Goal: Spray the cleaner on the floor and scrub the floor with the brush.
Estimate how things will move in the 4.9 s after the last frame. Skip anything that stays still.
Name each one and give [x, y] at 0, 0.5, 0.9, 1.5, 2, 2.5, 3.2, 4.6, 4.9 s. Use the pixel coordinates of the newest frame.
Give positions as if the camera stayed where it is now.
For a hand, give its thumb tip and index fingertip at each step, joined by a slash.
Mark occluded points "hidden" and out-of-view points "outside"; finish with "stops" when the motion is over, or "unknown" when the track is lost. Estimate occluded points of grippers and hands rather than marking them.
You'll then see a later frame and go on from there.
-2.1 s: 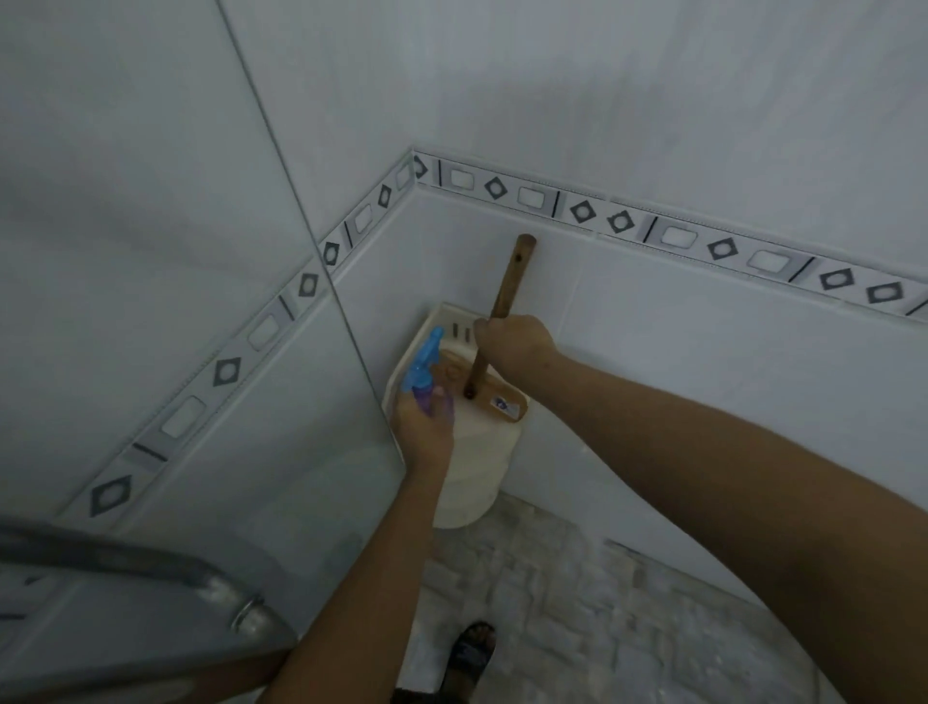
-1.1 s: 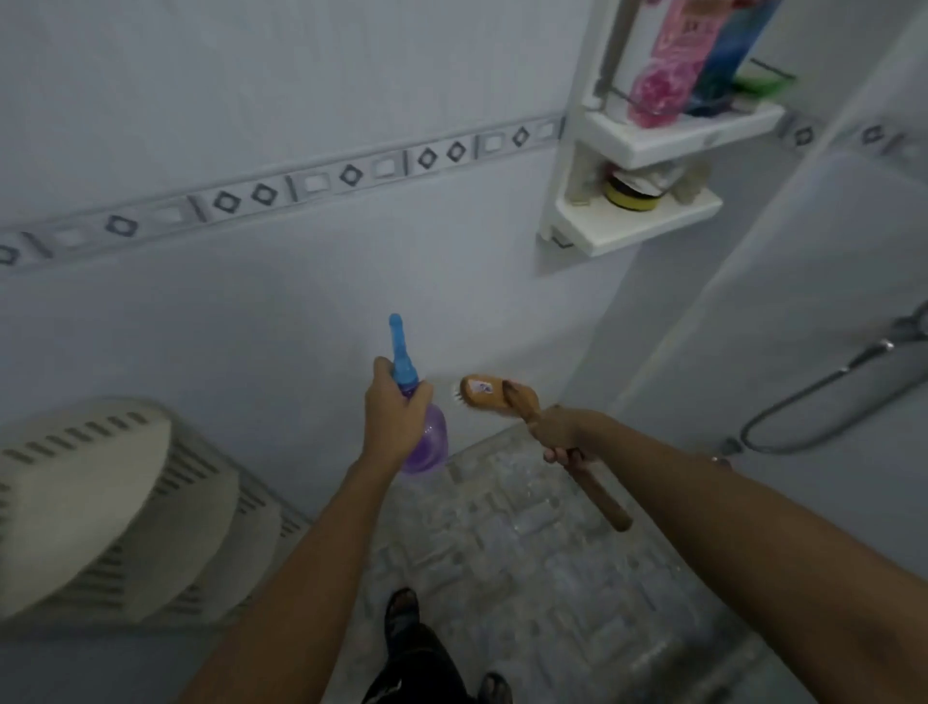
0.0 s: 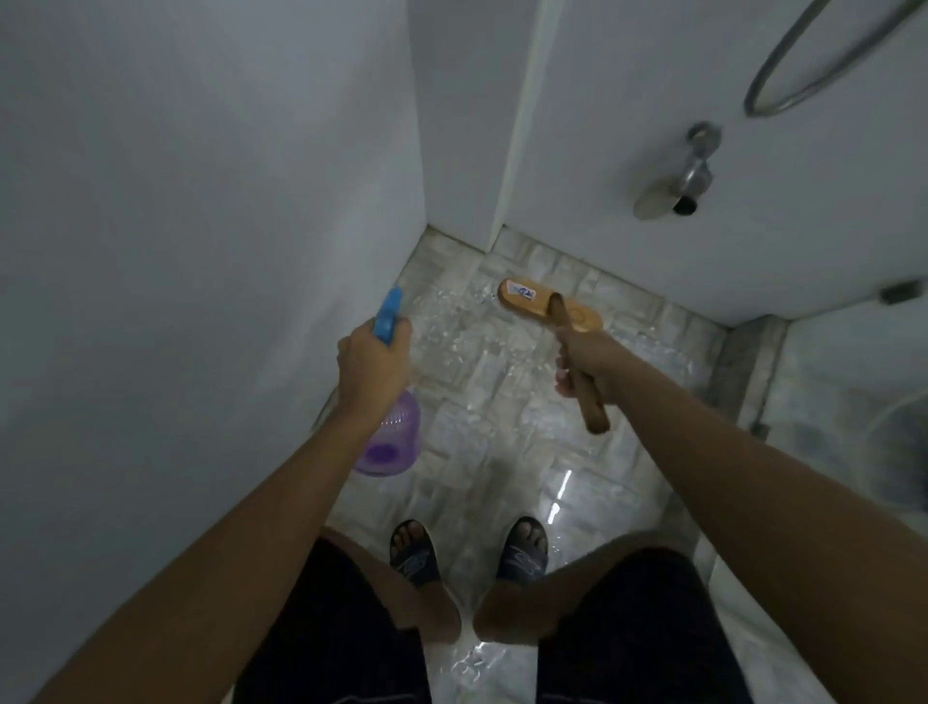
purple spray bottle with blue nozzle: [386, 406] [399, 408] [392, 409] [361, 401] [339, 415] [328, 425] [335, 427] [404, 403] [402, 394]
wooden scrub brush with handle: [566, 334] [504, 349] [490, 364] [430, 361] [444, 400] [402, 394] [397, 397] [493, 439] [475, 370]
left hand: [402, 313]/[403, 346] [422, 353]/[414, 372] [422, 361]/[408, 373] [381, 344]/[370, 359] [353, 359]/[343, 373] [341, 366]/[328, 378] [352, 372]/[338, 381] [446, 377]/[435, 380] [445, 364]/[434, 369]
right hand: [558, 333]/[558, 350] [504, 350]/[506, 363] [489, 366]/[494, 376] [432, 364]/[438, 368] [446, 403]/[459, 410] [403, 399]/[415, 404] [400, 401]/[411, 406] [497, 454]/[498, 459] [474, 374]/[474, 387]

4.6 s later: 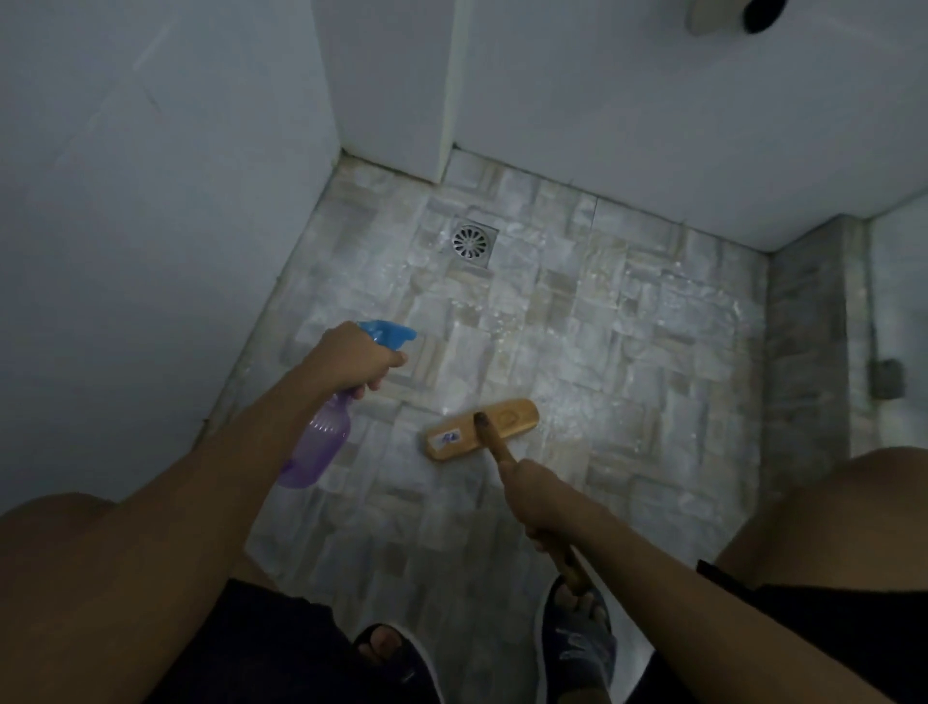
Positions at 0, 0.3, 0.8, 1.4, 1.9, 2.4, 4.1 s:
purple spray bottle with blue nozzle: [331, 414] [324, 396] [277, 383] [232, 383] [214, 371] [218, 365] [221, 372]
wooden scrub brush with handle: [500, 453] [449, 342] [444, 385] [405, 375] [378, 349] [355, 237] [356, 182]
left hand: [403, 354]/[385, 364] [398, 330]/[380, 342] [307, 304]/[303, 315] [282, 300]/[260, 320] [249, 273]/[235, 310] [246, 271]/[236, 306] [245, 281]/[229, 313]
right hand: [515, 477]/[514, 485] [449, 347]/[452, 371] [443, 385]/[455, 411] [403, 381]/[416, 405] [377, 359]/[387, 381] [363, 260]/[365, 275] [341, 208]/[330, 213]

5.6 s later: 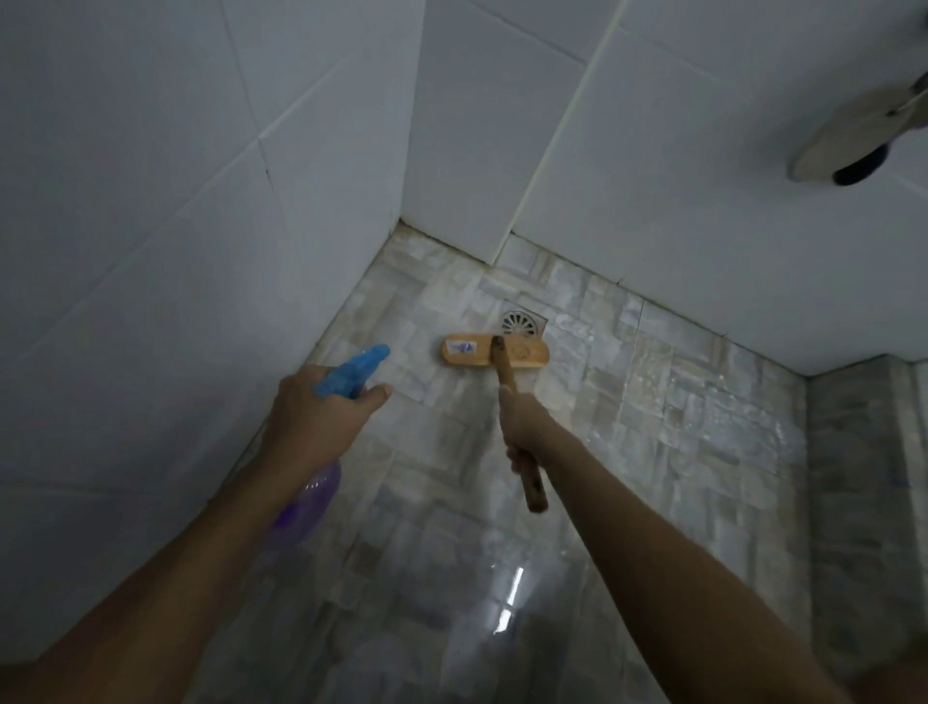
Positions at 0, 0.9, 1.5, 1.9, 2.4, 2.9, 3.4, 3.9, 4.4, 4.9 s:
purple spray bottle with blue nozzle: [316, 476] [411, 461] [439, 469] [420, 473] [436, 478] [449, 481] [447, 481] [437, 480] [457, 479] [493, 472]
wooden scrub brush with handle: [508, 382] [566, 505] [595, 517] [597, 392] [561, 574] [567, 591] [588, 458] [562, 536] [569, 590] [601, 457]
left hand: [386, 386]/[359, 408] [485, 391]/[459, 406] [526, 409]/[494, 413] [508, 415]/[472, 422] [525, 428]/[499, 429] [540, 440]/[514, 437] [542, 437]/[512, 434] [528, 431]/[500, 424] [548, 430]/[522, 430] [575, 405]/[538, 405]
right hand: [504, 386]/[500, 416] [567, 513]/[558, 544] [591, 527]/[579, 559] [595, 414]/[585, 423] [551, 579]/[541, 614] [557, 600]/[543, 636] [585, 463]/[565, 488] [553, 550]/[539, 578] [563, 601]/[547, 641] [599, 464]/[582, 491]

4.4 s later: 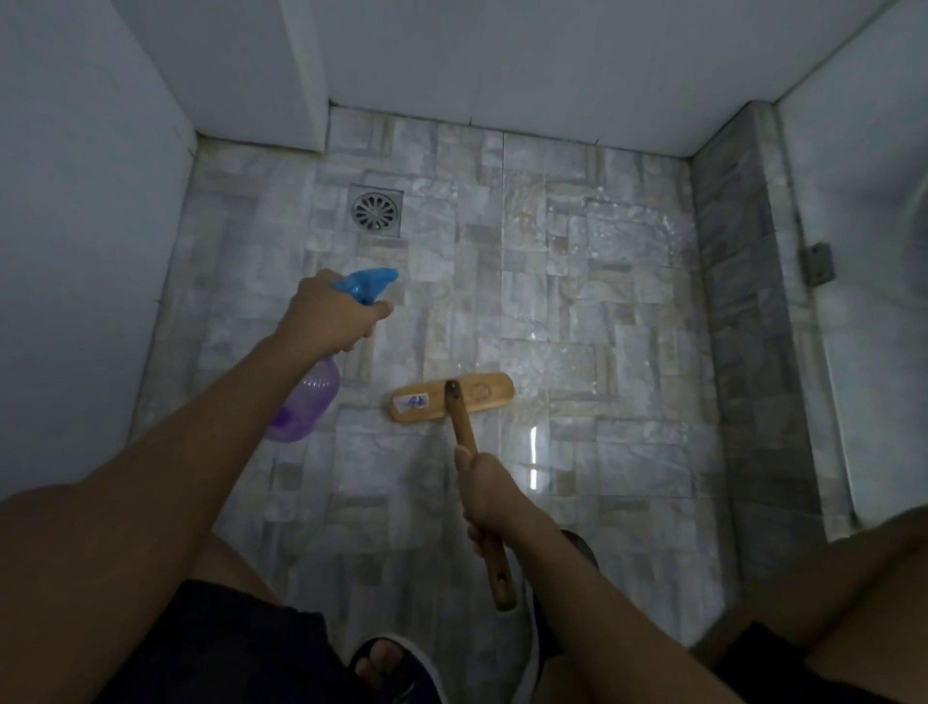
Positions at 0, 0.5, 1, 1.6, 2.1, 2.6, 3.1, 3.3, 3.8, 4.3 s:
purple spray bottle with blue nozzle: [315, 377] [344, 358] [400, 327] [340, 279] [231, 180] [216, 156] [224, 158] [227, 159] [234, 163] [220, 167]
wooden scrub brush with handle: [464, 434] [469, 309] [473, 296] [462, 273] [419, 223] [372, 120] [378, 159] [380, 172] [368, 162] [362, 189]
left hand: [390, 301]/[370, 310] [404, 266]/[371, 279] [429, 219]/[397, 242] [393, 171]/[352, 198] [309, 98]/[275, 111] [284, 68]/[254, 86] [291, 69]/[261, 89] [287, 66]/[265, 89] [290, 79]/[264, 93] [276, 54]/[260, 95]
right hand: [457, 445]/[457, 481] [468, 315]/[462, 346] [474, 327]/[464, 337] [460, 284]/[462, 310] [414, 230]/[421, 260] [370, 155]/[366, 170] [372, 180]/[371, 199] [364, 182]/[362, 215] [356, 178]/[353, 205] [352, 212]/[362, 231]

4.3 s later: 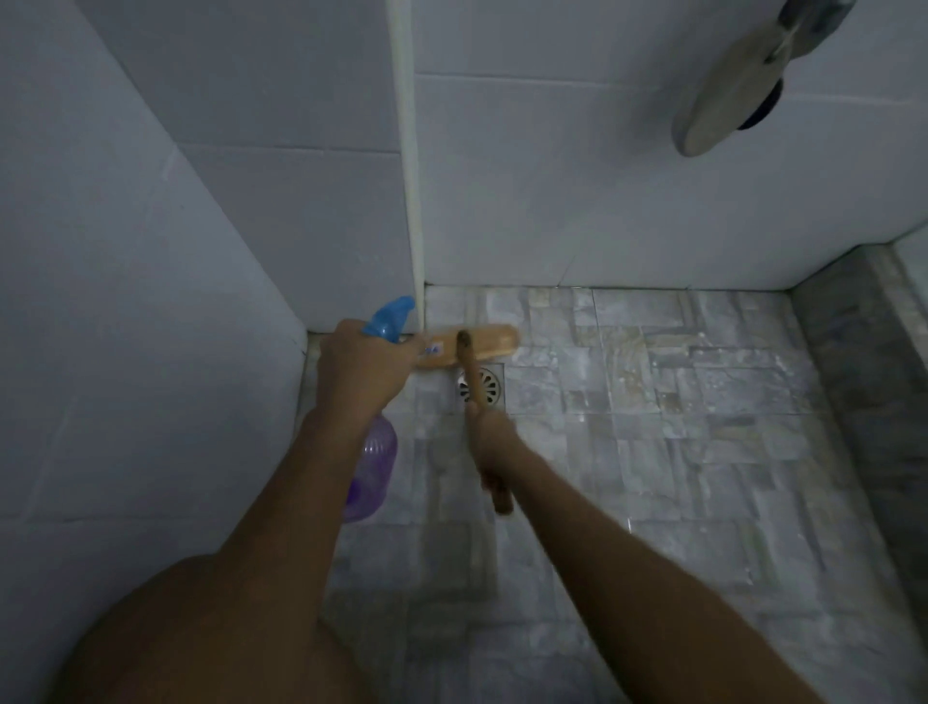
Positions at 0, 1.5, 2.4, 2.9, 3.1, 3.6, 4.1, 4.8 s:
purple spray bottle with blue nozzle: [376, 434] [432, 451] [437, 441] [432, 447] [437, 449] [434, 452] [437, 452] [564, 481]
wooden scrub brush with handle: [474, 382] [579, 440] [577, 393] [577, 399] [576, 420] [570, 445] [566, 330] [653, 602]
left hand: [434, 329]/[404, 346] [497, 360]/[460, 371] [500, 340]/[458, 353] [499, 357]/[464, 363] [498, 356]/[468, 367] [502, 355]/[467, 365] [514, 363]/[475, 369] [662, 451]/[629, 453]
right hand: [469, 411]/[473, 420] [580, 453]/[582, 469] [575, 399]/[578, 424] [574, 408]/[574, 434] [573, 432]/[575, 455] [567, 458]/[570, 481] [563, 336]/[562, 360] [651, 602]/[627, 631]

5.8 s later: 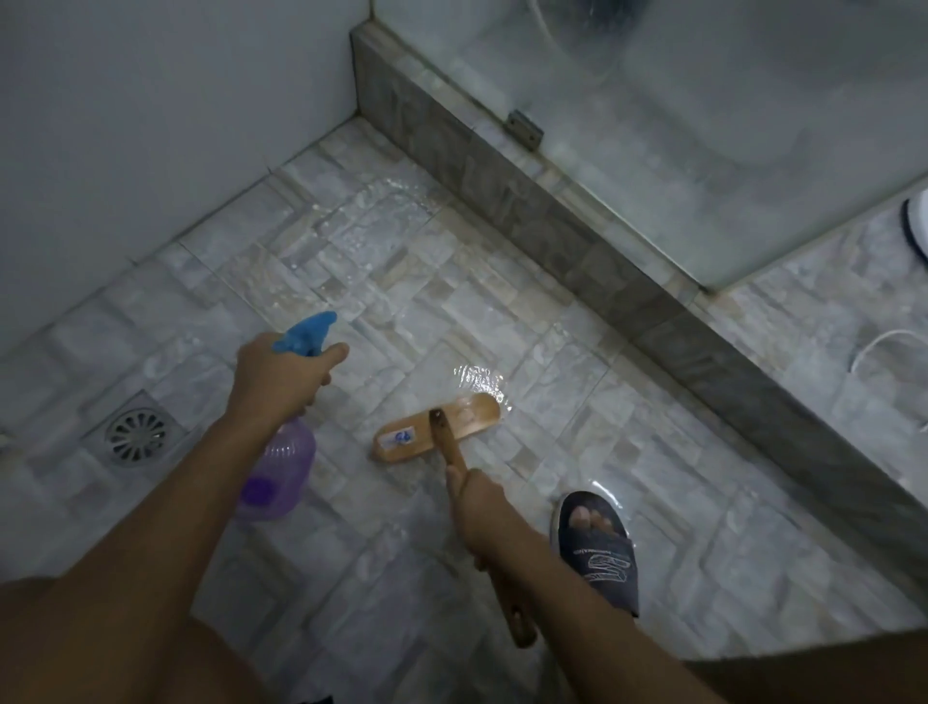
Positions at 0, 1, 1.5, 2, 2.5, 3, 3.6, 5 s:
purple spray bottle with blue nozzle: [286, 438] [373, 415] [409, 381] [381, 379] [344, 383] [361, 403] [277, 411] [274, 300]
wooden scrub brush with handle: [452, 459] [550, 413] [556, 321] [492, 324] [529, 376] [538, 410] [429, 416] [420, 206]
left hand: [345, 342]/[326, 363] [445, 331]/[420, 347] [470, 305]/[442, 315] [437, 294]/[410, 314] [397, 296]/[366, 305] [423, 326]/[397, 328] [321, 310]/[294, 327] [325, 209]/[295, 237]
right hand: [452, 468]/[455, 490] [551, 414]/[541, 446] [549, 328]/[534, 334] [493, 336]/[487, 336] [531, 375]/[532, 404] [536, 410]/[541, 440] [424, 429]/[440, 449] [431, 210]/[434, 225]

